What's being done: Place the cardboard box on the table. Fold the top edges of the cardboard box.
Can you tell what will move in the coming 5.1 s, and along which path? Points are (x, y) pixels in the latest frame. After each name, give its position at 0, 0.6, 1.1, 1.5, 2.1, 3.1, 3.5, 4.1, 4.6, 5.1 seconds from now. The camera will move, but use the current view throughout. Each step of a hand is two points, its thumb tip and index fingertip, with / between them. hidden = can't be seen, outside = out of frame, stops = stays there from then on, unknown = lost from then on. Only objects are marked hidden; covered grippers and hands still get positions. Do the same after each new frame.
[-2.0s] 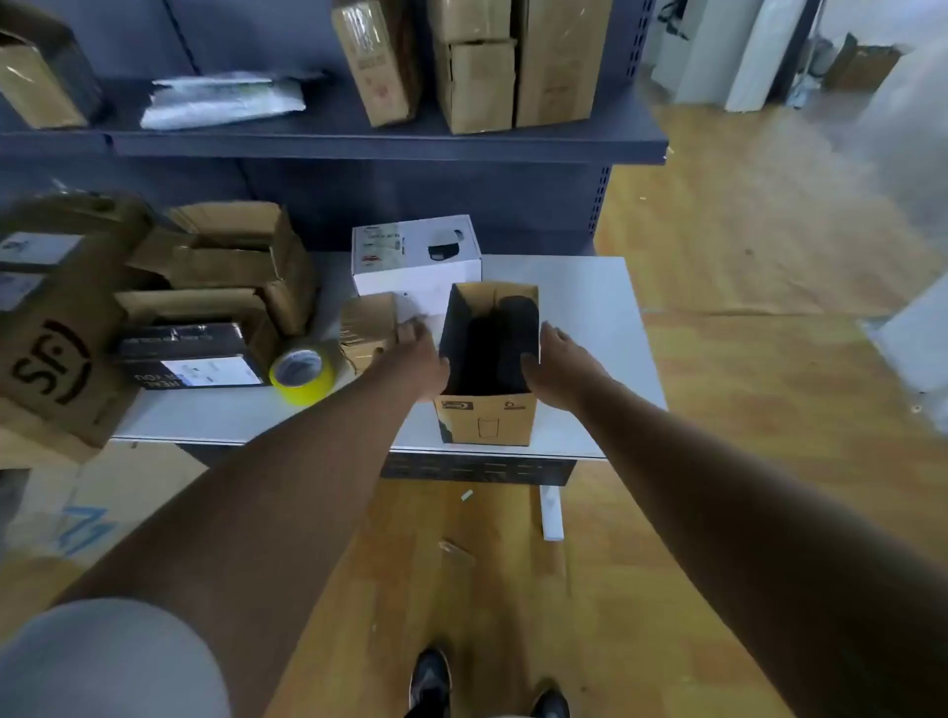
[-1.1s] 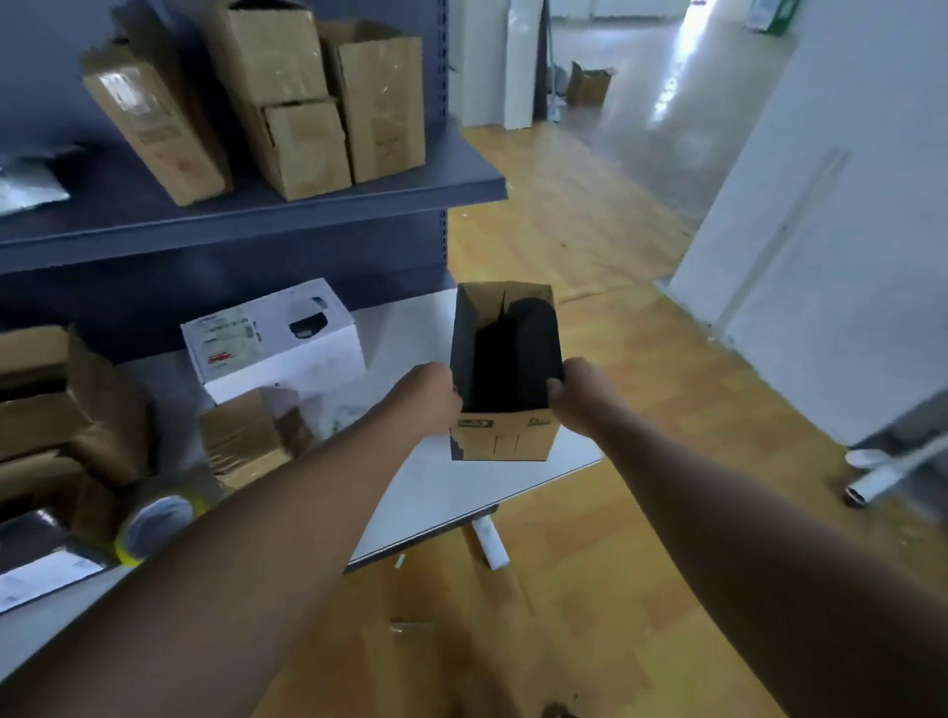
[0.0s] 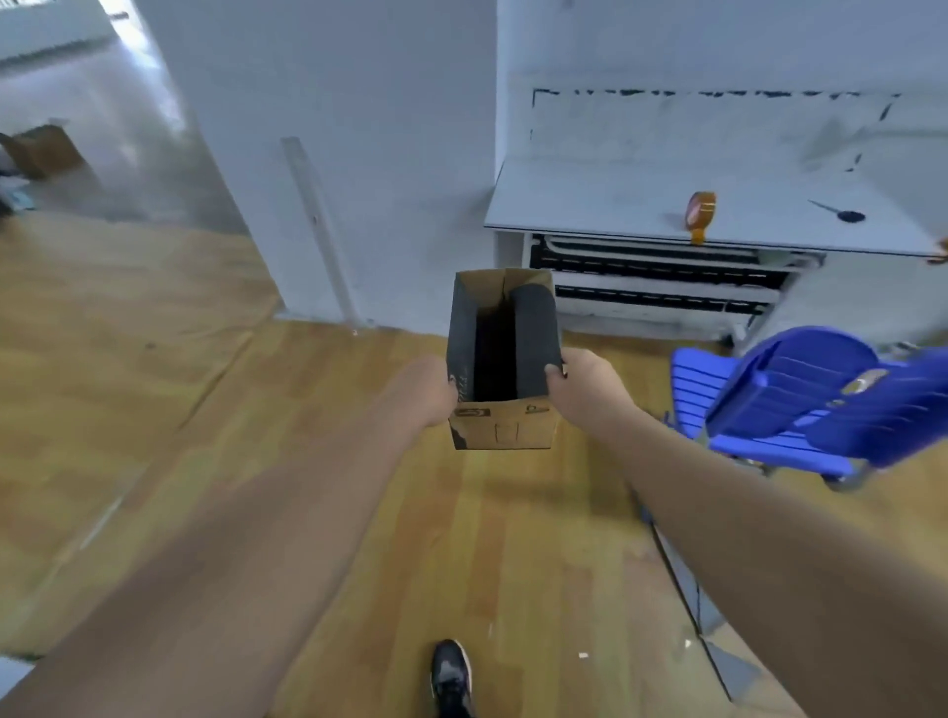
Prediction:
brown cardboard glassware box: (504, 363) (561, 259) (621, 195) (632, 165) (655, 139) (700, 131) (721, 131) (727, 145) (748, 173) (757, 178)
left hand: (446, 376)/(435, 399) (518, 260)/(508, 271) (591, 190)/(580, 203) (606, 159)/(598, 169) (633, 133)/(627, 142) (681, 132)/(677, 135) (702, 132)/(702, 137) (707, 138)/(698, 150) (741, 147)/(728, 164) (749, 159)/(738, 172)
right hand: (551, 363)/(550, 373) (608, 263)/(605, 279) (656, 194)/(656, 209) (657, 160)/(661, 171) (678, 136)/(678, 144) (725, 130)/(723, 138) (743, 133)/(743, 141) (748, 136)/(748, 148) (778, 146)/(767, 163) (785, 153)/(774, 166)

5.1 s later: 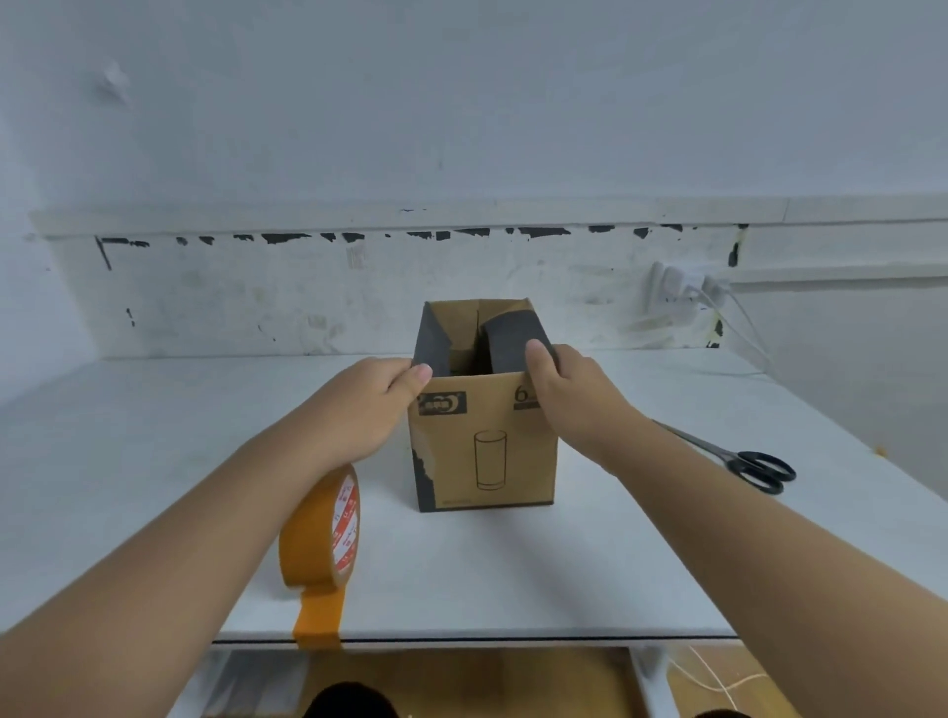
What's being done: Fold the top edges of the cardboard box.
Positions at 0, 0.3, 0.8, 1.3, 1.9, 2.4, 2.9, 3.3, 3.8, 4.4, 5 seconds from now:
left hand: (429, 362)/(431, 394) (415, 359)/(420, 344) (419, 385)/(439, 375) (444, 390)/(463, 387) (452, 394)/(466, 392) (455, 388)/(469, 396) (457, 423)/(468, 395) (456, 443)/(466, 391) (455, 417)/(469, 384) (451, 390)/(471, 392) (451, 376)/(469, 382)
right hand: (533, 338)/(533, 366) (530, 342)/(537, 371) (431, 407)/(425, 370) (448, 399)/(457, 407) (450, 395)/(465, 394) (447, 409)/(468, 397) (450, 420)/(468, 388) (451, 454)/(471, 389) (446, 429)/(470, 390) (457, 381)/(473, 403) (456, 372)/(473, 383)

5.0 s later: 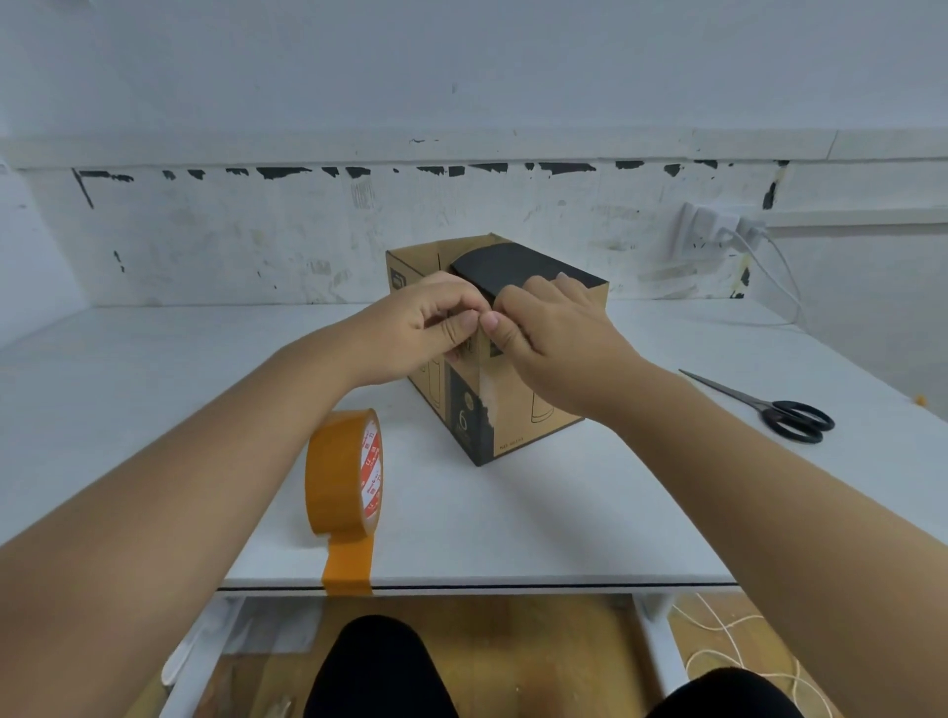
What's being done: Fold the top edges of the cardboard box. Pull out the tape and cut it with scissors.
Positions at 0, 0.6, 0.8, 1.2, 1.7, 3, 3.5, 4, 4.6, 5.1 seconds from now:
orange tape roll: (345, 474) (345, 474) (345, 474) (340, 473) (350, 472) (360, 503) (364, 534) (353, 567) (341, 537) (351, 499)
left hand: (483, 313)/(501, 321) (453, 304)/(469, 270) (367, 358)/(377, 314) (349, 483)/(357, 441) (343, 604)/(360, 603) (336, 585)/(339, 553) (335, 622)/(349, 607) (340, 658)/(352, 638) (335, 656)/(344, 614) (328, 625)/(319, 597)
right hand: (488, 309)/(502, 324) (483, 308)/(478, 294) (474, 308)/(465, 286) (357, 476)/(367, 461) (328, 536)/(344, 508) (355, 576)/(329, 565) (357, 612)/(334, 609) (353, 653)/(343, 649) (304, 590)/(298, 601) (326, 539)/(315, 543)

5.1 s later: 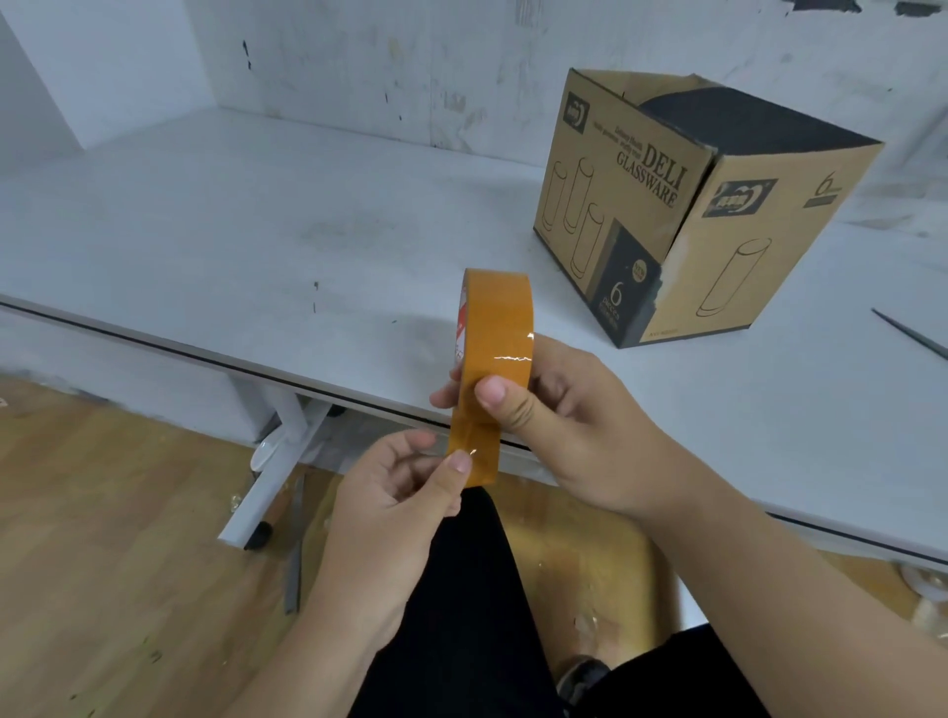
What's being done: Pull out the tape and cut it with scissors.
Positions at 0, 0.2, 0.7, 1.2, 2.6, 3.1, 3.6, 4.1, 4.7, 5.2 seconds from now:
orange tape roll: (495, 346) (509, 322) stops
black-handled scissors: (923, 340) (923, 340) (923, 340) (923, 340) (923, 340) outside outside outside (845, 456) (679, 519)
left hand: (464, 459)/(441, 433) (476, 486)/(455, 457) (458, 503)/(458, 470) (481, 450)/(483, 454) (486, 470)/(487, 479) (484, 473)/(485, 487) (484, 478)/(478, 481) (460, 467)/(484, 487) (479, 470)/(485, 484) (480, 476)/(481, 490)
right hand: (484, 375)/(461, 378) (495, 362)/(472, 366) (482, 361)/(475, 358) (492, 346)/(489, 346) (523, 358)/(538, 309) outside outside outside (869, 478)/(858, 475) (671, 528)/(692, 516)

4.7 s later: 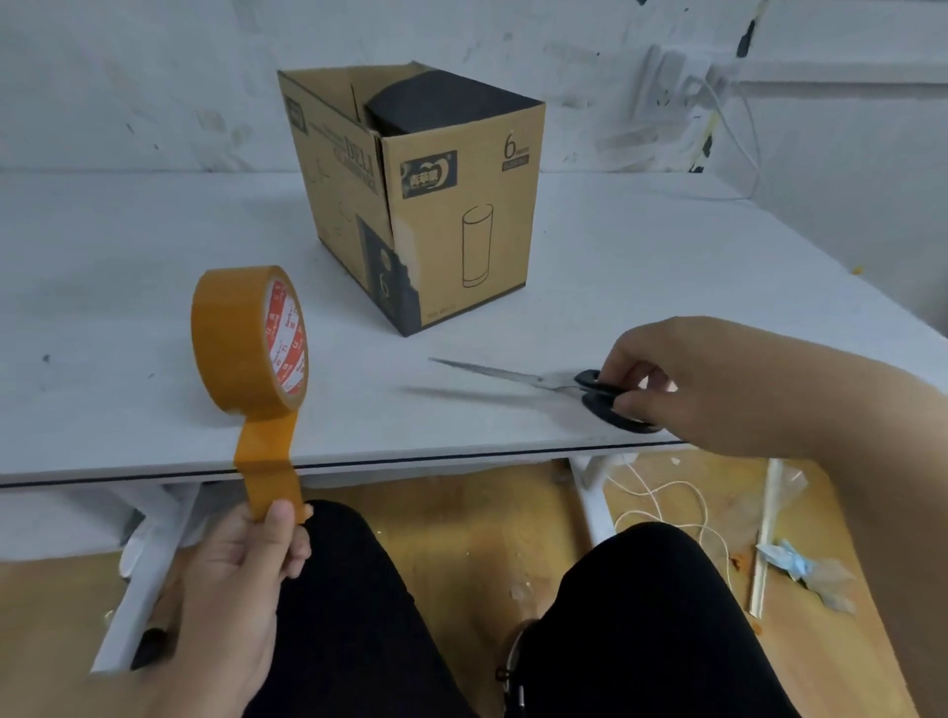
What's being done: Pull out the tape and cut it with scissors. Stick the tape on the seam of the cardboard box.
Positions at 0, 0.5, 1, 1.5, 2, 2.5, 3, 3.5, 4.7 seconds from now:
black-handled scissors: (563, 385) (435, 491) (385, 483) (383, 480) (375, 484) (406, 490) (457, 375) (438, 367) (438, 367)
small piece of orange tape: hidden hidden hidden hidden hidden (314, 522) (386, 476) (392, 403) (386, 193)
left hand: (281, 503)/(305, 512) (277, 510)/(301, 521) (276, 515)/(304, 526) (277, 515)/(295, 534) (291, 507)/(298, 534) (331, 533)/(331, 557) (374, 525)/(394, 465) (420, 459)/(416, 407) (367, 174)/(372, 177)
right hand: (605, 394)/(597, 394) (443, 499)/(474, 478) (406, 503)/(444, 489) (398, 483)/(445, 476) (386, 488)/(438, 481) (410, 486)/(451, 487) (488, 369)/(479, 350) (398, 406)/(393, 346) (417, 177)/(417, 183)

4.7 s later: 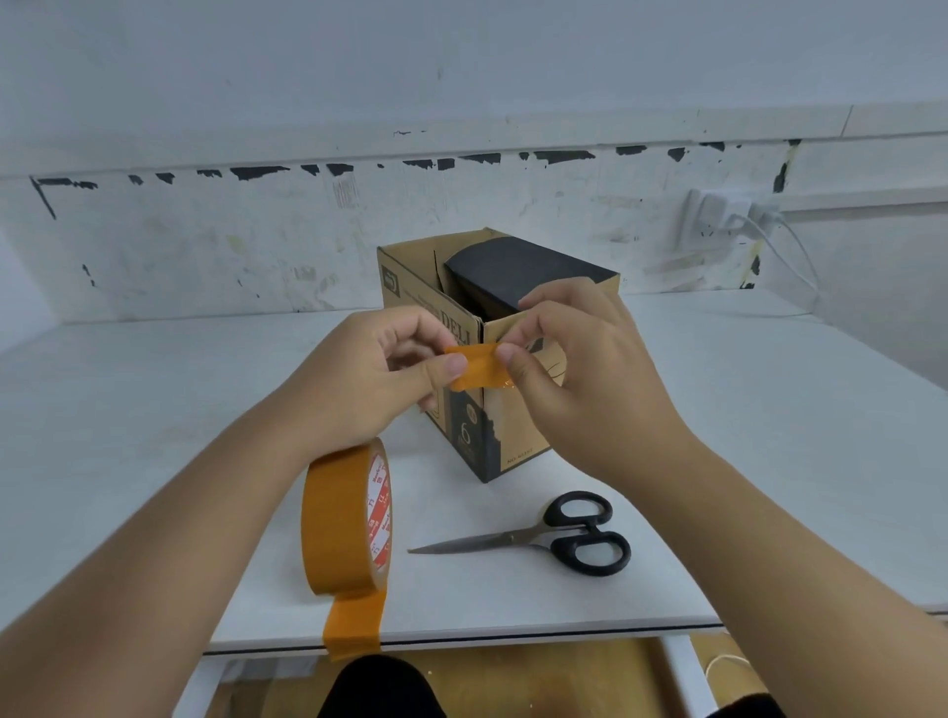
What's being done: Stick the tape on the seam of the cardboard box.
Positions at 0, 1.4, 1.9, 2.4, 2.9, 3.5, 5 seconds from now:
small piece of orange tape: (478, 367) (490, 349) (485, 351) stops
left hand: (467, 358)/(466, 353) (483, 340)/(467, 274) (471, 351)/(492, 311) (477, 364)/(487, 319) (473, 333)/(490, 319) (474, 356)/(487, 312) (496, 346)/(488, 324)
right hand: (506, 350)/(506, 355) (507, 333)/(512, 308) (494, 350)/(504, 314) (501, 360)/(505, 317) (503, 324)/(497, 315) (497, 352)/(498, 315) (507, 339)/(491, 315)

